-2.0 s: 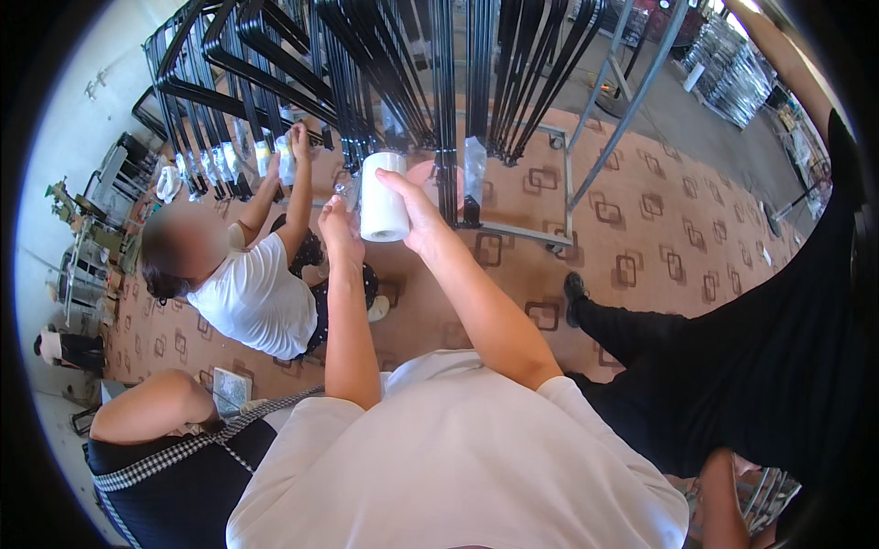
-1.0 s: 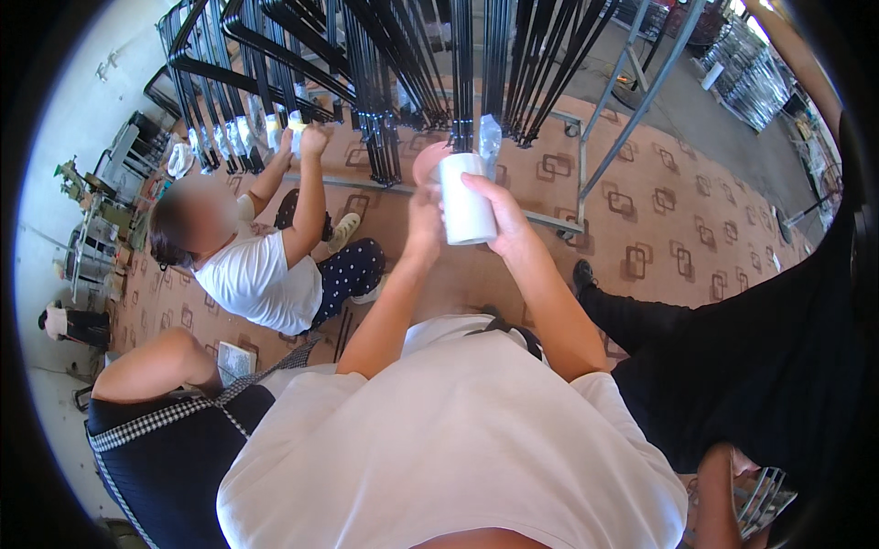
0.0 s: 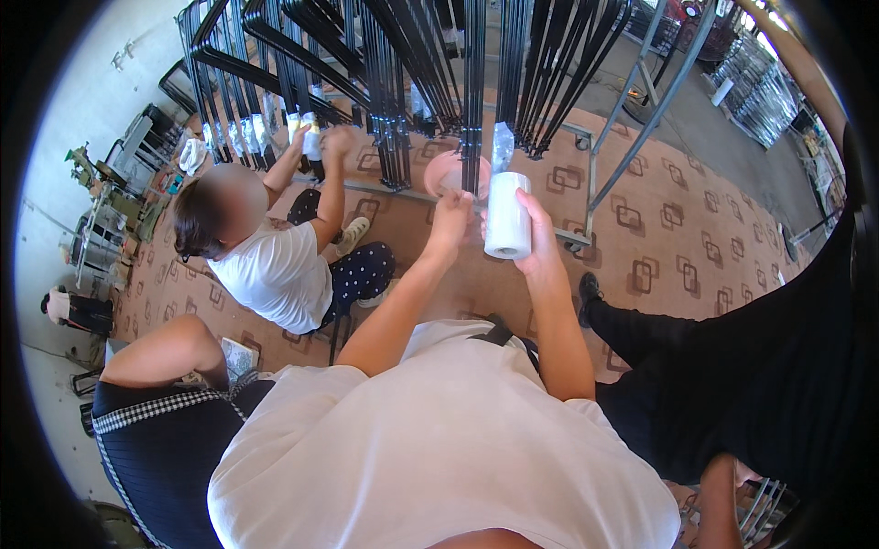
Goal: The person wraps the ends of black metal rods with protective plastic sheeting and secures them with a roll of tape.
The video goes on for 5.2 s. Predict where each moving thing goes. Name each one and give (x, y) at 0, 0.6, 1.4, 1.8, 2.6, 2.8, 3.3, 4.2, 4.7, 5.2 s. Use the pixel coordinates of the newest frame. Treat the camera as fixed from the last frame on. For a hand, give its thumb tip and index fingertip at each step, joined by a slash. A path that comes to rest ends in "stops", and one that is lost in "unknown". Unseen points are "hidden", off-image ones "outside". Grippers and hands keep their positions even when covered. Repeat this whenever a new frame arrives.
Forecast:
roll of clear plastic film: (508, 215) (506, 225) (523, 228) (523, 227) (558, 189) (558, 189) (560, 191) (539, 210) (521, 220) (496, 261)
left hand: (467, 195)/(470, 202) (472, 193)/(481, 195) (484, 201)/(487, 206) (485, 201)/(483, 204) (503, 161)/(508, 162) (504, 163)/(507, 159) (508, 165)/(506, 165) (499, 189)/(499, 188) (475, 204)/(478, 203) (442, 242)/(450, 250)
right hand: (522, 190)/(495, 192) (532, 208)/(510, 198) (547, 209)/(521, 200) (544, 210)/(522, 200) (577, 163)/(543, 158) (579, 165)/(545, 158) (584, 165)/(546, 157) (567, 185)/(530, 181) (542, 194)/(510, 193) (511, 230)/(481, 237)

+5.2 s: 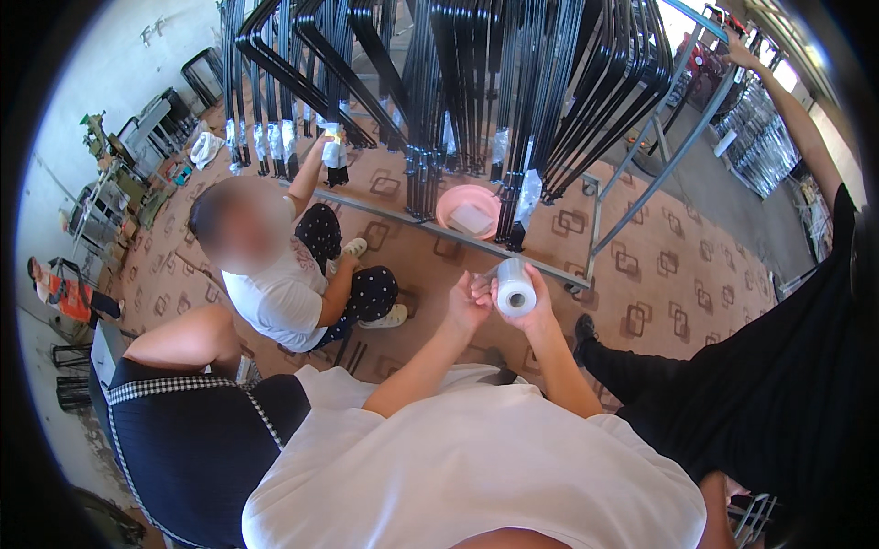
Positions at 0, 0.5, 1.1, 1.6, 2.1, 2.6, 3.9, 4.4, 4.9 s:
roll of clear plastic film: (515, 290) (504, 290) (509, 283) (519, 283) (517, 288) (522, 289) (508, 298) (511, 308) (547, 305)
left hand: (466, 269)/(475, 276) (459, 271)/(460, 282) (466, 266)/(467, 273) (479, 265)/(476, 275) (481, 271)/(478, 279) (485, 272)/(480, 280) (469, 282)/(468, 291) (470, 293)/(479, 290) (509, 294)/(524, 290)
right hand: (531, 263)/(503, 267) (520, 266)/(497, 267) (525, 258)/(504, 257) (534, 261)/(518, 260) (537, 266)/(516, 264) (536, 268)/(521, 269) (524, 274)/(504, 275) (524, 284)/(504, 286) (570, 288)/(533, 283)

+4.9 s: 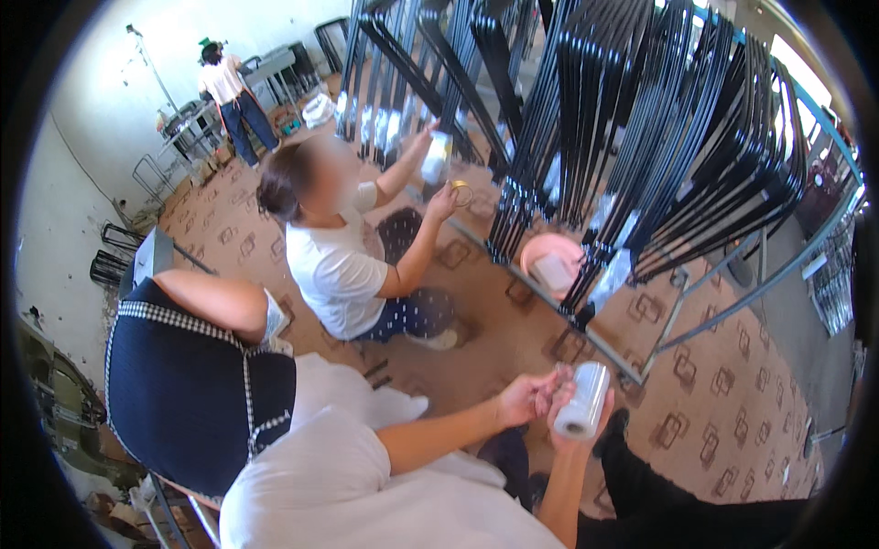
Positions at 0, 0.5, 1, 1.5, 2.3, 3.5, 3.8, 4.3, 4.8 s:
roll of clear plastic film: (582, 401) (582, 410) (585, 409) (586, 409) (579, 410) (655, 380) (710, 389) (731, 378) (788, 447)
left hand: (550, 372)/(567, 374) (552, 382)/(566, 382) (558, 384)/(571, 379) (550, 387)/(563, 378) (540, 370)/(555, 369) (644, 416)/(656, 357) (700, 417)/(713, 373) (764, 418)/(769, 412) unknown
right hand: (614, 392)/(579, 372) (612, 397)/(582, 378) (617, 400)/(574, 382) (615, 401)/(580, 383) (614, 409)/(595, 383) (676, 382)/(654, 354) (724, 395)/(714, 377) (741, 390)/(725, 373) unknown

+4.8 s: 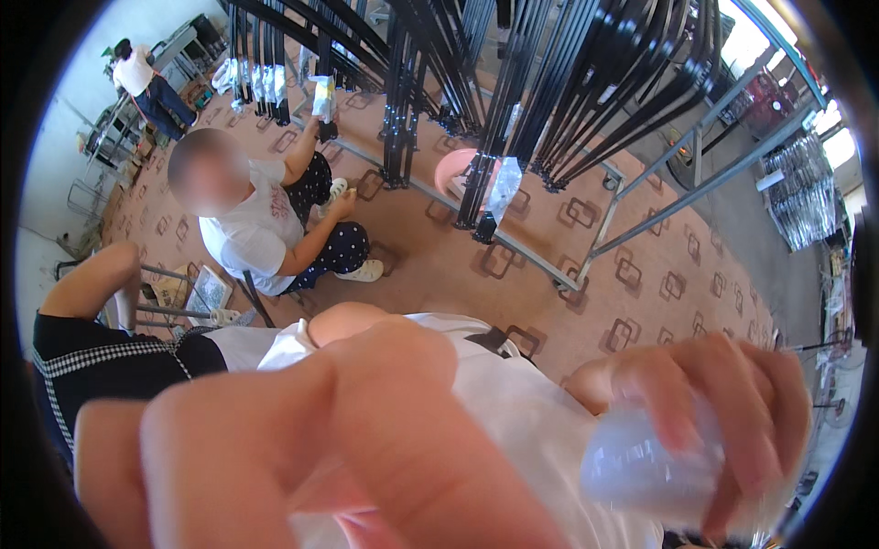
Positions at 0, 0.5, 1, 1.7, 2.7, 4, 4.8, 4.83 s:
roll of clear plastic film: (657, 467) (627, 490) (509, 189) (534, 203) (479, 197) (471, 218) (451, 198) (452, 199)
right hand: (737, 485)/(779, 415) (733, 477)/(797, 455) (526, 176)/(510, 155) (537, 189)/(530, 185) (496, 170)/(493, 153) (233, 446)/(261, 383) (471, 190)/(474, 193) (472, 190)/(474, 193)

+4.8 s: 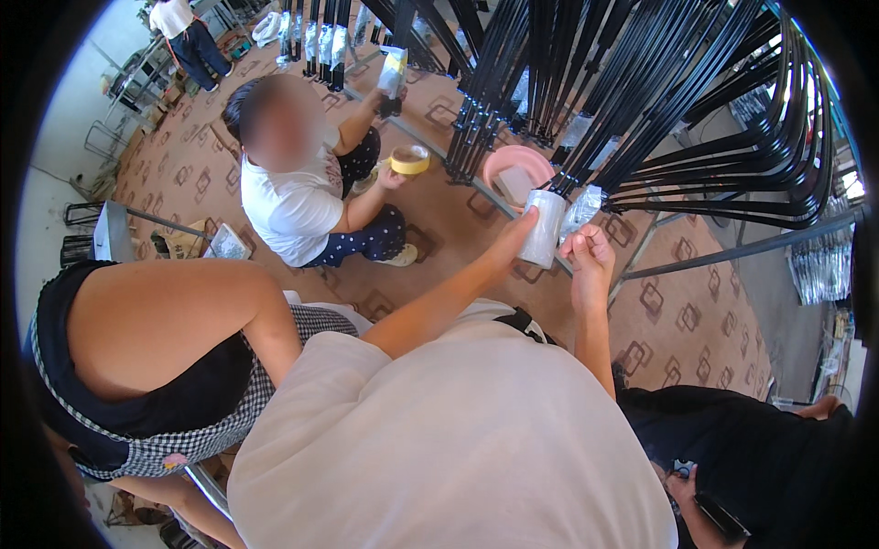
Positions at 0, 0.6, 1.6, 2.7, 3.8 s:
roll of clear plastic film: (541, 228) (537, 233) (541, 232) (552, 237) (550, 246)
left hand: (531, 207)/(550, 219) (528, 214)/(546, 228) (534, 213)/(550, 226) (539, 215)/(560, 227) (540, 224)/(559, 236)
right hand: (576, 233)/(577, 236) (584, 241)/(575, 245) (584, 242)/(579, 245) (588, 250)/(586, 252) (579, 256)/(581, 261)

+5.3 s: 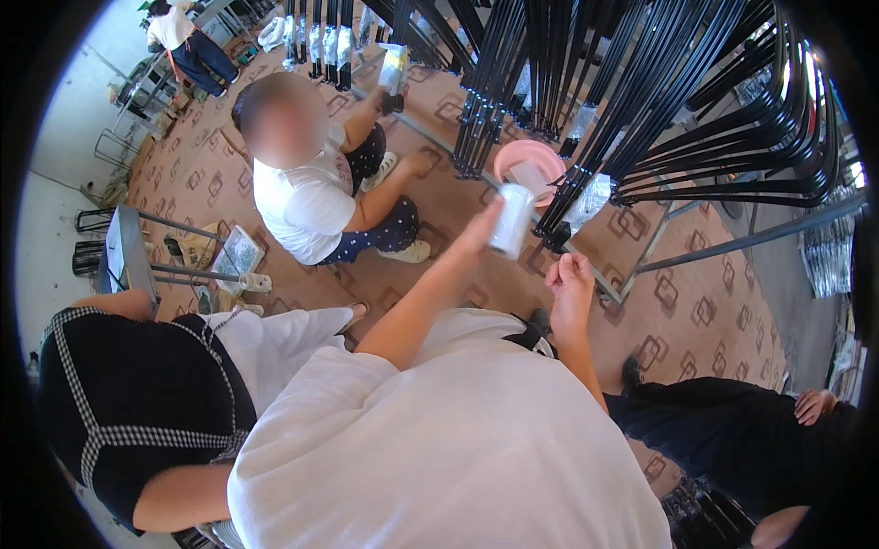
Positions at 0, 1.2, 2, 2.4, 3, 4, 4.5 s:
roll of clear plastic film: (511, 221) (539, 238) (540, 234) (545, 237) (586, 242) (597, 280) (603, 309)
left hand: (499, 194)/(512, 208) (537, 209)/(549, 220) (532, 208)/(549, 220) (537, 206)/(555, 222) (578, 243)/(584, 211) (579, 262)/(570, 258) (594, 282)/(590, 283)
right hand: (565, 254)/(564, 257) (592, 238)/(578, 256) (576, 231)/(566, 243) (583, 236)/(572, 243) (604, 237)/(592, 215) (605, 275)/(605, 252) (612, 302)/(611, 291)

